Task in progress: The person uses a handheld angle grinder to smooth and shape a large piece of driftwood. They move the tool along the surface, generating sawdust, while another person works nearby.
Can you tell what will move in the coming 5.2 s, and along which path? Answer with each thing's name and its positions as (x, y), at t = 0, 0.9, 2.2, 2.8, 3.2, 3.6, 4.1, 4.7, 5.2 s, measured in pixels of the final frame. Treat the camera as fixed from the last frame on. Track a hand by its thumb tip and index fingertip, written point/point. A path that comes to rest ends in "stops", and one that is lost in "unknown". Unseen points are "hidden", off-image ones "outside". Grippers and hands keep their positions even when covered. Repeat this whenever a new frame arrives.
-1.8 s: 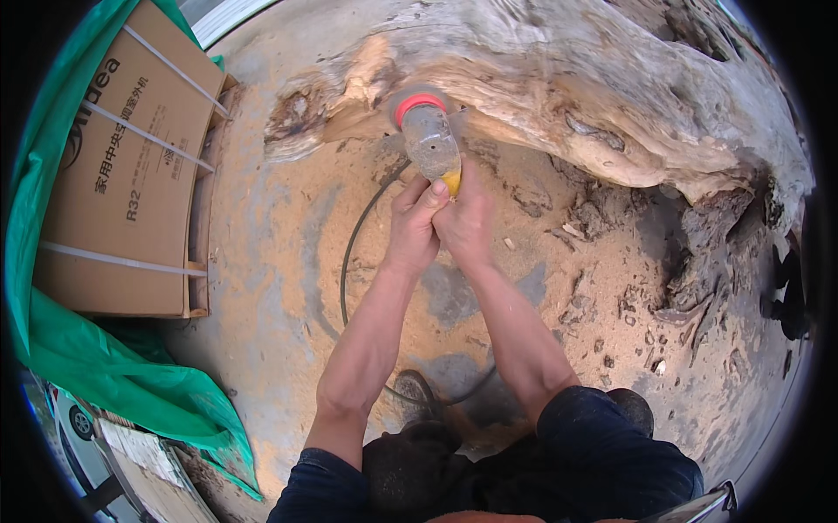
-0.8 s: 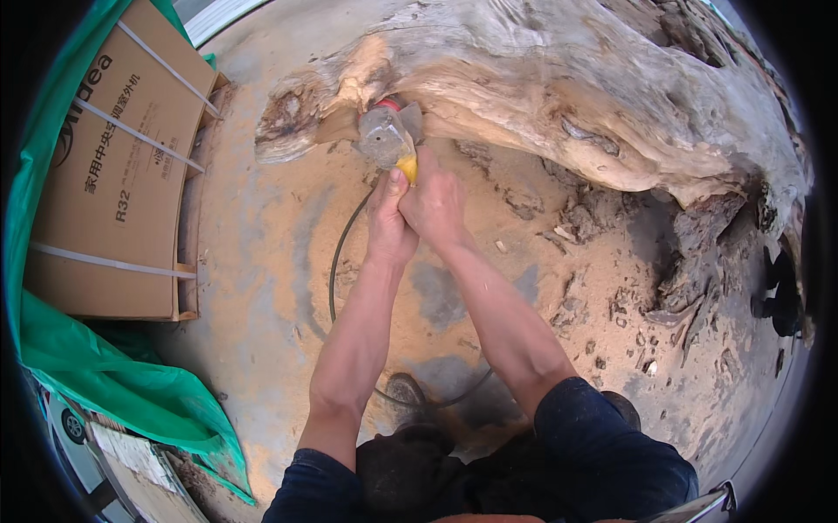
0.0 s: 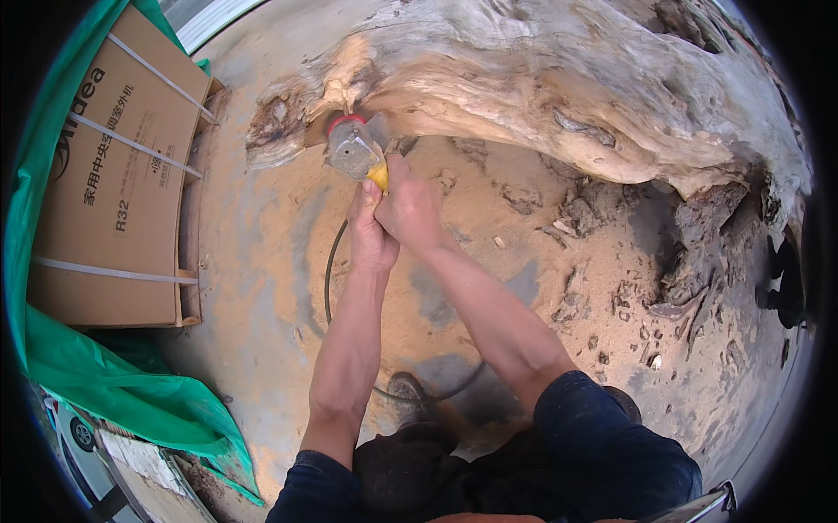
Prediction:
yellow and gray angle grinder: (357, 152) (342, 162) (379, 151) (385, 144) (354, 154) (372, 143) (386, 141) (421, 148) (419, 150)
left hand: (362, 181)/(383, 167) (350, 189)/(371, 175) (383, 180)/(399, 171) (391, 174)/(405, 162) (360, 184)/(380, 173) (375, 170)/(394, 158) (392, 173)/(405, 160) (424, 183)/(436, 169) (422, 187)/(436, 170)
right hand: (371, 187)/(390, 172) (360, 196)/(379, 180) (386, 185)/(404, 170) (395, 180)/(410, 163) (365, 187)/(383, 169) (379, 176)/(397, 157) (392, 178)/(412, 163) (420, 188)/(438, 167) (421, 191)/(439, 172)

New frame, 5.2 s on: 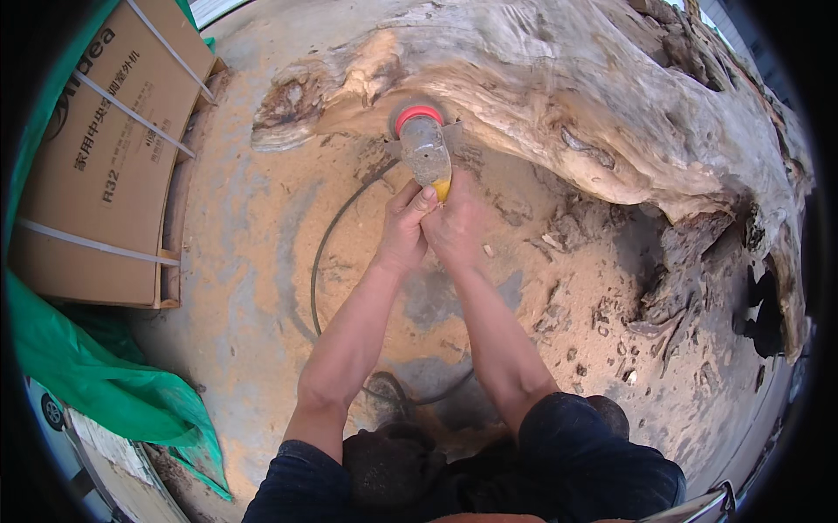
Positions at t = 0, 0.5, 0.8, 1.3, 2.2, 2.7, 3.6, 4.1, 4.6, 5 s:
yellow and gray angle grinder: (427, 152) (370, 158) (391, 157) (420, 153) (380, 159) (421, 160) (433, 178) (442, 158) (476, 184) (475, 184)
left hand: (428, 188)/(440, 173) (374, 184)/(391, 175) (391, 188)/(411, 178) (417, 186)/(439, 175) (379, 187)/(397, 180) (416, 193)/(435, 181) (431, 211)/(448, 197) (440, 191)/(456, 184) (477, 216)/(489, 206) (481, 221)/(489, 206)
right hand: (424, 192)/(444, 176) (379, 192)/(399, 180) (394, 193)/(417, 179) (418, 195)/(440, 181) (380, 194)/(403, 189) (415, 202)/(438, 194) (430, 215)/(452, 202) (439, 200)/(460, 193) (469, 221)/(487, 213) (470, 223)/(488, 209)

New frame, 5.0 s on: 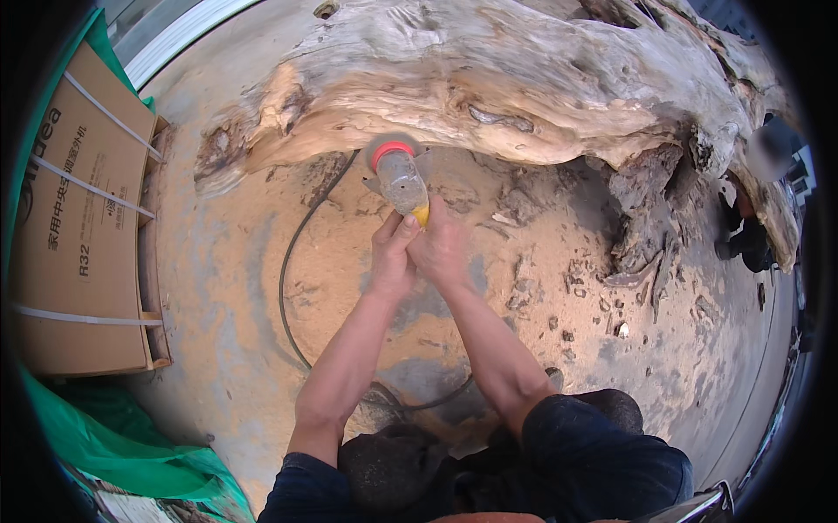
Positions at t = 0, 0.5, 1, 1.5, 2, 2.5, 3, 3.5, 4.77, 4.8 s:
yellow and gray angle grinder: (403, 182) (427, 184) (416, 182) (406, 195) (431, 199) (530, 265) (545, 283) (553, 292) (477, 204) (474, 200)
left hand: (414, 215)/(422, 199) (435, 218)/(441, 203) (425, 214)/(433, 198) (416, 226)/(422, 211) (449, 229)/(453, 215) (537, 338)/(527, 332) (506, 325)/(499, 322) (413, 242)/(405, 235) (512, 264)/(510, 258) (512, 260)/(513, 258)
right hand: (409, 220)/(423, 203) (424, 218)/(441, 208) (420, 217)/(438, 204) (407, 229)/(423, 218) (440, 233)/(453, 218) (530, 308)/(529, 291) (537, 321)/(538, 304) (545, 323)/(542, 304) (495, 259)/(499, 218) (489, 253)/(494, 210)

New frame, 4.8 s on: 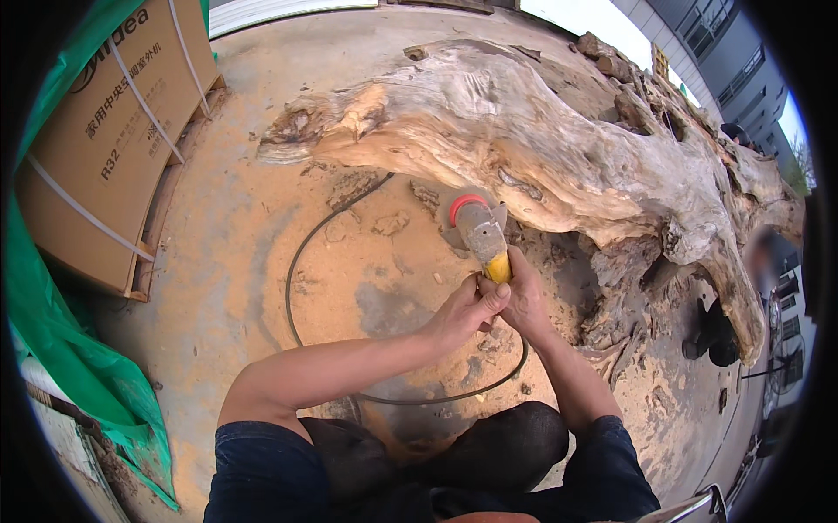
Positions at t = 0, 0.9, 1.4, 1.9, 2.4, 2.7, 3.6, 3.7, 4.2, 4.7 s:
yellow and gray angle grinder: (482, 237) (405, 174) (405, 174) (414, 153) (427, 171) (420, 196) (552, 328) (556, 328) (548, 326) (568, 352)
left hand: (502, 285)/(499, 292) (410, 224)/(414, 219) (405, 225)/(411, 222) (412, 207)/(420, 201) (439, 232)/(445, 215) (452, 243)/(461, 234) (565, 203)/(590, 181) (557, 197)/(585, 179) (492, 333)/(483, 315) (523, 414)/(508, 408)
right hand: (482, 281)/(494, 250) (408, 209)/(409, 204) (406, 213)/(411, 201) (411, 192)/(420, 178) (425, 218)/(445, 194) (430, 239)/(443, 213) (542, 361)/(552, 349) (546, 361)/(557, 350) (540, 358)/(543, 348) (561, 373)/(557, 351)

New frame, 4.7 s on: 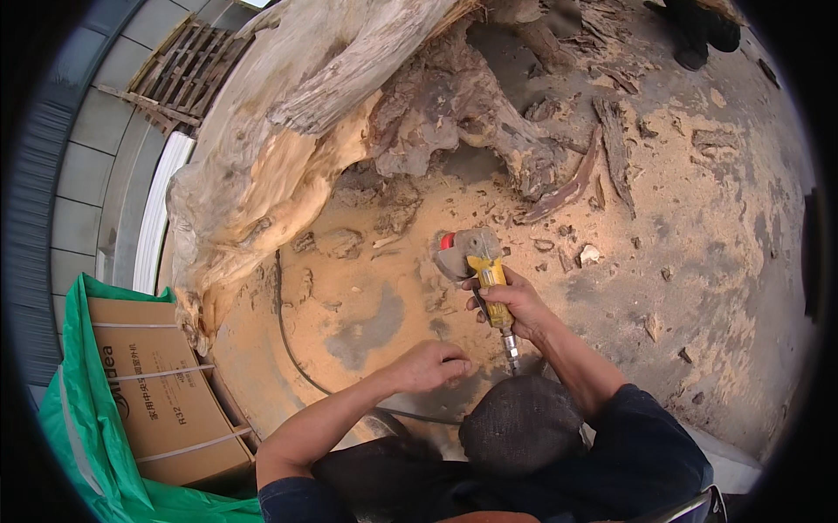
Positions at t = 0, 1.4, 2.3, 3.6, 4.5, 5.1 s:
yellow and gray angle grinder: (482, 259) (539, 253) (418, 181) (389, 142) (382, 147) (389, 175)
left hand: (468, 368)/(465, 362) (351, 191)/(355, 158) (444, 212)/(442, 196) (401, 160)/(414, 150) (393, 167)/(404, 156) (399, 196)/(417, 187)
right hand: (484, 293)/(475, 266) (534, 285)/(530, 263) (437, 219)/(440, 197) (407, 166)/(415, 154) (403, 172)/(409, 161) (405, 205)/(416, 190)

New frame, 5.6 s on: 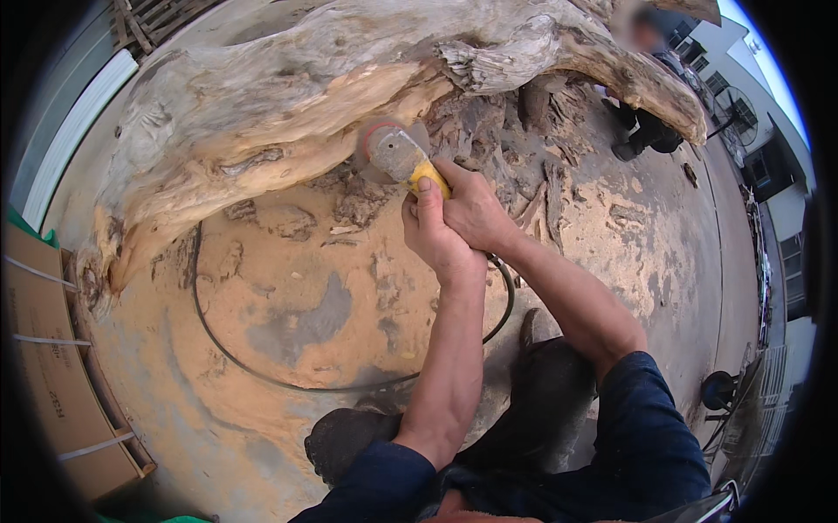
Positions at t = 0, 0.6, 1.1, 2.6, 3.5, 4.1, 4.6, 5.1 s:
yellow and gray angle grinder: (403, 160) (388, 171) (376, 177) (356, 152) (324, 161) (397, 119) (354, 150) (370, 145)
left hand: (417, 180)/(428, 172) (414, 196)/(413, 185) (413, 194)/(407, 187) (377, 173)/(381, 168) (349, 182)/(352, 174) (421, 145)/(419, 144) (376, 173)/(374, 162) (393, 170)/(393, 161)
right hand: (418, 195)/(426, 178) (419, 198)/(417, 187) (411, 200)/(404, 186) (382, 178)/(378, 169) (352, 184)/(351, 175) (417, 153)/(414, 143) (383, 177)/(375, 163) (395, 176)/(393, 164)

